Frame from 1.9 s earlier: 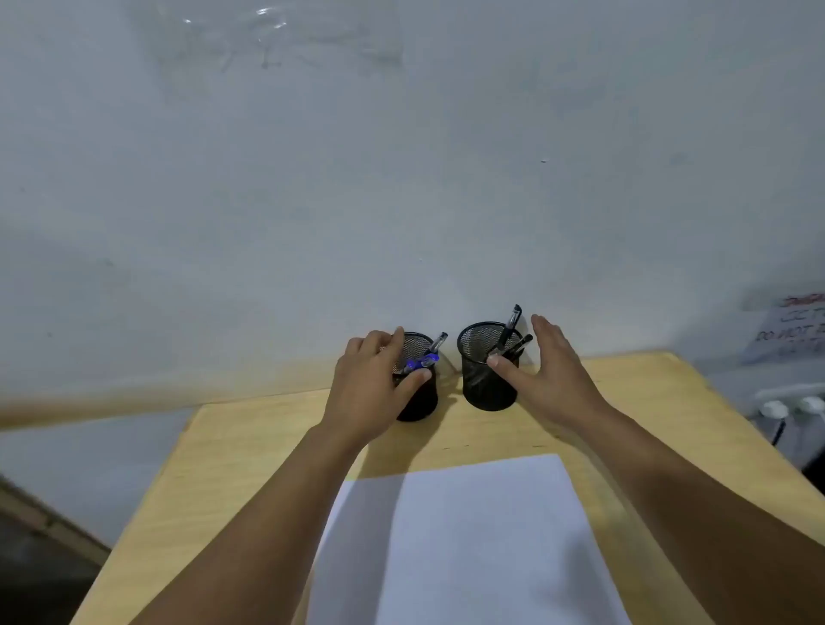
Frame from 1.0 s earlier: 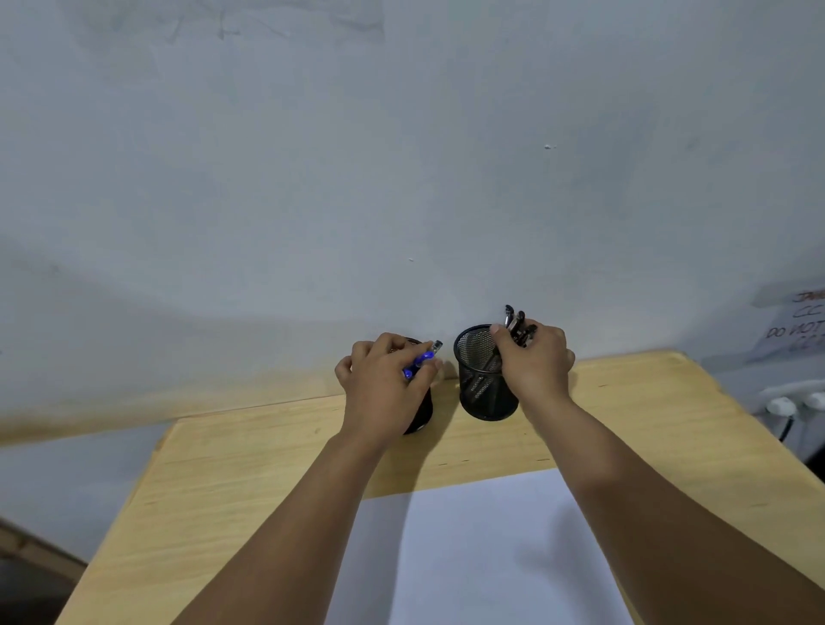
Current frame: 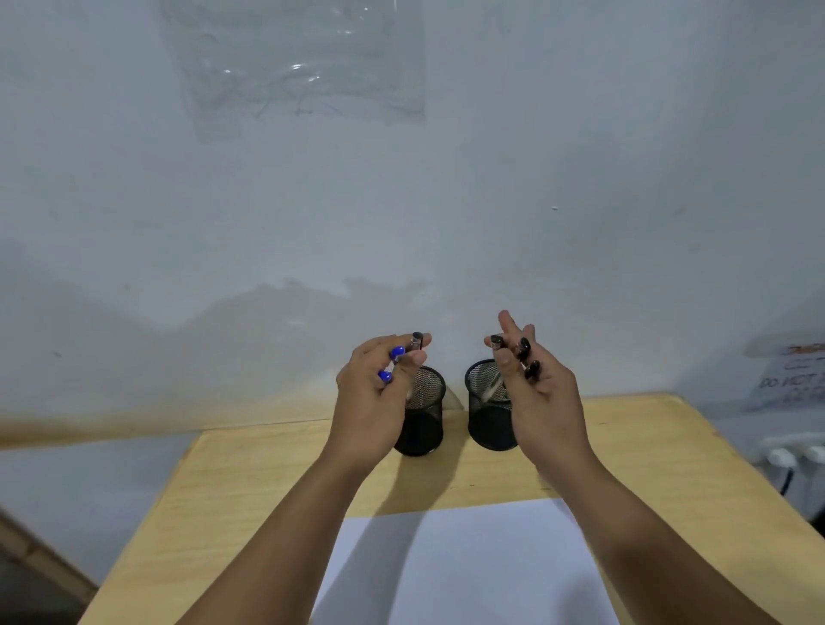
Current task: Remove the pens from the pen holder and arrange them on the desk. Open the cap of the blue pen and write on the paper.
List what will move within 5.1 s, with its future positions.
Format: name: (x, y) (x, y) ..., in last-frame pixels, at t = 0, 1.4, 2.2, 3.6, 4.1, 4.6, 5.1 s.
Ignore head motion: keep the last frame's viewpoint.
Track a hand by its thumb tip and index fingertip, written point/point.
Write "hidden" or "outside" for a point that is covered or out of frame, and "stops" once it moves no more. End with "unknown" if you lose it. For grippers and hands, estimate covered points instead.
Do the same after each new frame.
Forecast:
blue pen: (387, 376) outside outside outside (398, 607) (412, 593) (438, 581)
blue pen: (398, 354) outside outside stops
bunch of black pens: (518, 360) outside outside (277, 600) stops
black pen: (416, 341) outside outside stops
left hand: (415, 346)/(428, 334) (236, 573)/(225, 607) (213, 604)/(206, 611) (291, 592)/(298, 573) (355, 594)/(359, 587) (369, 579)/(376, 580) (333, 494)/(336, 486)
right hand: (499, 347)/(494, 321) (250, 562)/(262, 588) (256, 621)/(243, 623) outside (390, 605)/(384, 614) (397, 590)/(399, 607) (437, 574)/(415, 550)

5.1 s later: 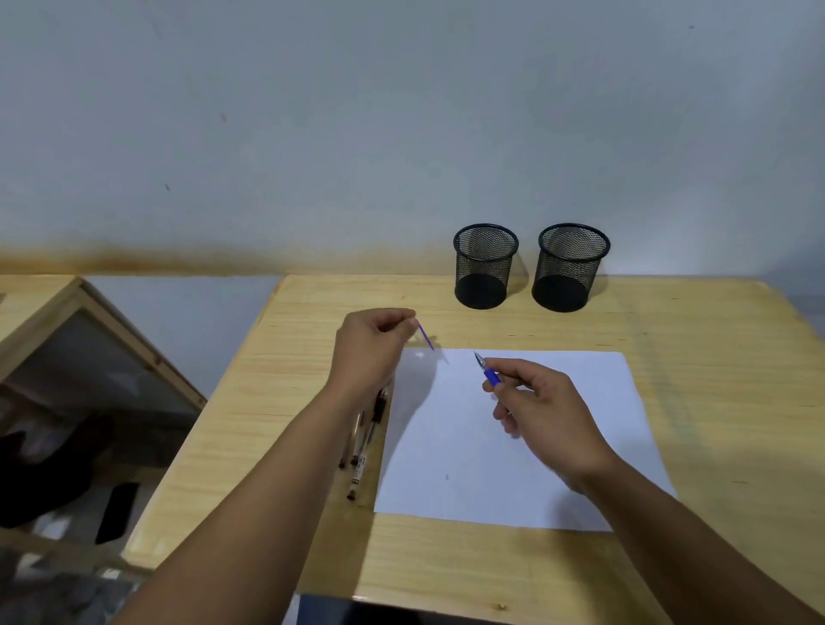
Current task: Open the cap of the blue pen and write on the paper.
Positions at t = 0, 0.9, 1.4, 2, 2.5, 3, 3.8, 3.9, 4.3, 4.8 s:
blue pen: (500, 389) (516, 427) (528, 404) (474, 342) (476, 339) (474, 336) stops
blue pen cap: (425, 336) (388, 342) stops
left hand: (411, 318)/(413, 314) (434, 439)/(426, 408) (443, 483)/(429, 446) stops
right hand: (499, 384)/(481, 365) (504, 395)/(497, 379) (522, 397)/(512, 368) (438, 354)/(440, 345) (440, 344)/(443, 353) (438, 341)/(440, 349) (432, 347)/(437, 351) stops

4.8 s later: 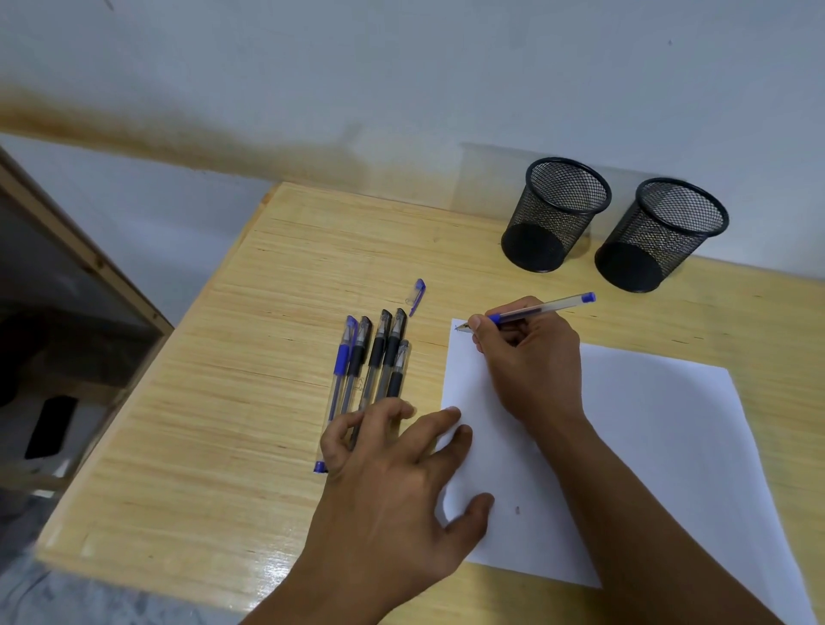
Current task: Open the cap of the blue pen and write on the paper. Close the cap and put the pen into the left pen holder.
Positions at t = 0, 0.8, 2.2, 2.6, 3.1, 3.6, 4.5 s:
blue pen: (528, 312) (533, 311) (536, 311) (557, 311) (627, 355) (712, 426) outside
blue pen cap: (416, 296) (416, 296) (416, 296) (416, 296) (416, 296) (443, 302) (524, 319)
left hand: (488, 505)/(465, 447) (489, 507)/(466, 448) (488, 506)/(464, 448) (487, 506)/(466, 448) (499, 473)/(472, 418) (440, 280)/(428, 269) (512, 310)/(520, 302)
right hand: (479, 313)/(480, 320) (483, 311)/(486, 319) (485, 316)/(490, 323) (504, 308)/(505, 314) (556, 350)/(560, 352) (624, 414)/(631, 419) (686, 435)/(710, 427)

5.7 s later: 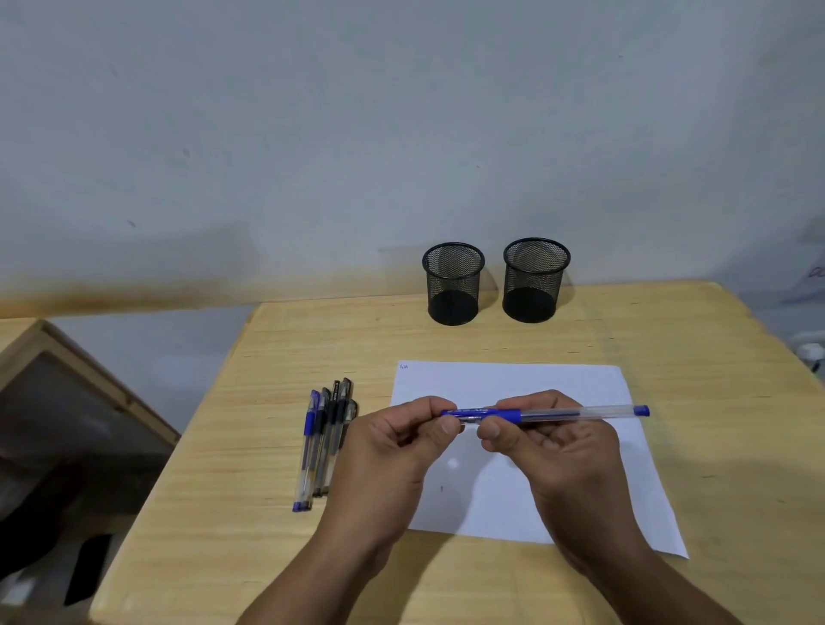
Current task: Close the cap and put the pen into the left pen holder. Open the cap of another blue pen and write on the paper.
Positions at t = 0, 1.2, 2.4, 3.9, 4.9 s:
blue pen: (552, 414) (505, 270) (467, 273) stops
blue pen: (307, 450) hidden hidden (282, 468) (391, 424)
left hand: (457, 419)/(470, 413) (464, 307)/(423, 278) (385, 324)/(377, 313) (295, 411)/(287, 405) (383, 423)/(369, 409)
right hand: (485, 424)/(495, 415) (537, 295)/(524, 291) (440, 320)/(435, 311) (278, 469)/(281, 463) (388, 429)/(391, 430)

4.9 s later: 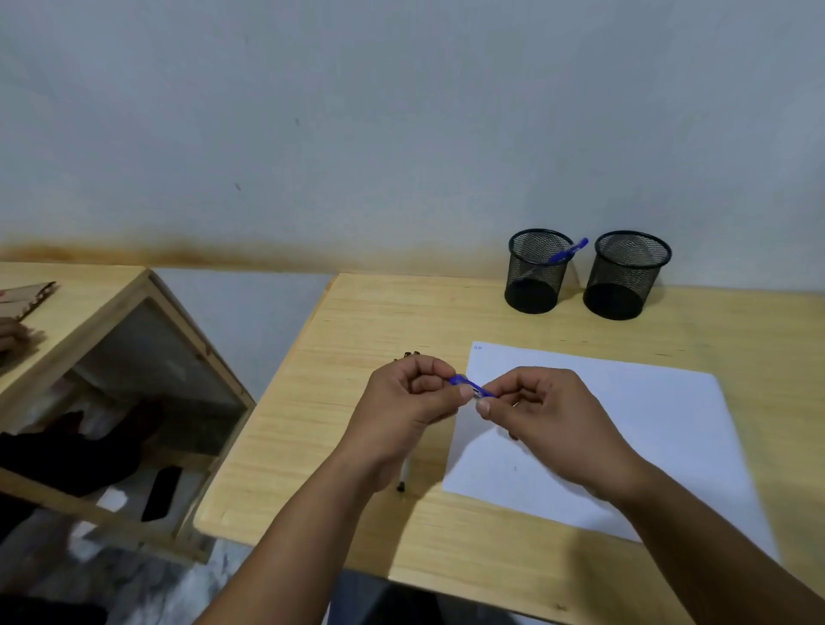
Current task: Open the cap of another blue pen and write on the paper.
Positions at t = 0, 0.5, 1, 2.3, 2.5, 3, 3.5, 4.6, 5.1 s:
blue pen: (485, 394) (507, 405) (544, 421) (571, 354) (545, 337) (537, 332) stops
blue pen cap: (464, 384) (445, 347) (440, 345) (450, 343) stops
left hand: (471, 394)/(456, 379) (439, 353)/(445, 351) (440, 335)/(439, 327) (500, 456)/(495, 405) (495, 462)/(491, 416) (499, 476)/(493, 427) stops
right hand: (476, 400)/(479, 402) (485, 398)/(500, 415) (532, 395)/(527, 374) (537, 353)/(532, 346) (509, 343)/(513, 334) (501, 335)/(510, 336) stops

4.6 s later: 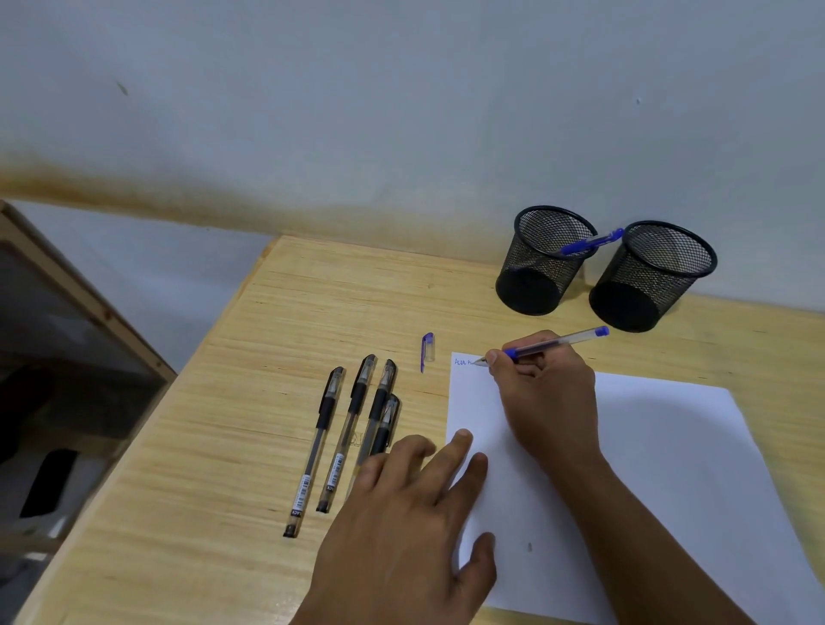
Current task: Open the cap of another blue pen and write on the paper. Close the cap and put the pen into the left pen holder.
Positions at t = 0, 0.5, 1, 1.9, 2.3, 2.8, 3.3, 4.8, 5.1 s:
blue pen: (543, 345) (543, 345) (545, 345) (563, 345) (564, 343) (619, 350) (674, 432) (767, 576) (773, 579)
blue pen cap: (427, 349) (427, 349) (427, 349) (427, 349) (427, 349) (427, 349) hidden (569, 516) (571, 509)
left hand: (488, 560)/(478, 480) (487, 556)/(477, 478) (487, 558)/(477, 478) (488, 555)/(479, 475) (489, 561)/(475, 479) (498, 520)/(489, 445) (436, 330)/(419, 316) (558, 497)/(527, 465) (555, 499)/(525, 463)
right hand: (493, 349)/(502, 350) (494, 347)/(503, 348) (496, 347)/(508, 348) (513, 343)/(524, 350) (514, 339)/(523, 347) (562, 340)/(565, 345) (605, 428)/(606, 435) (628, 546)/(661, 552) (631, 544)/(669, 546)

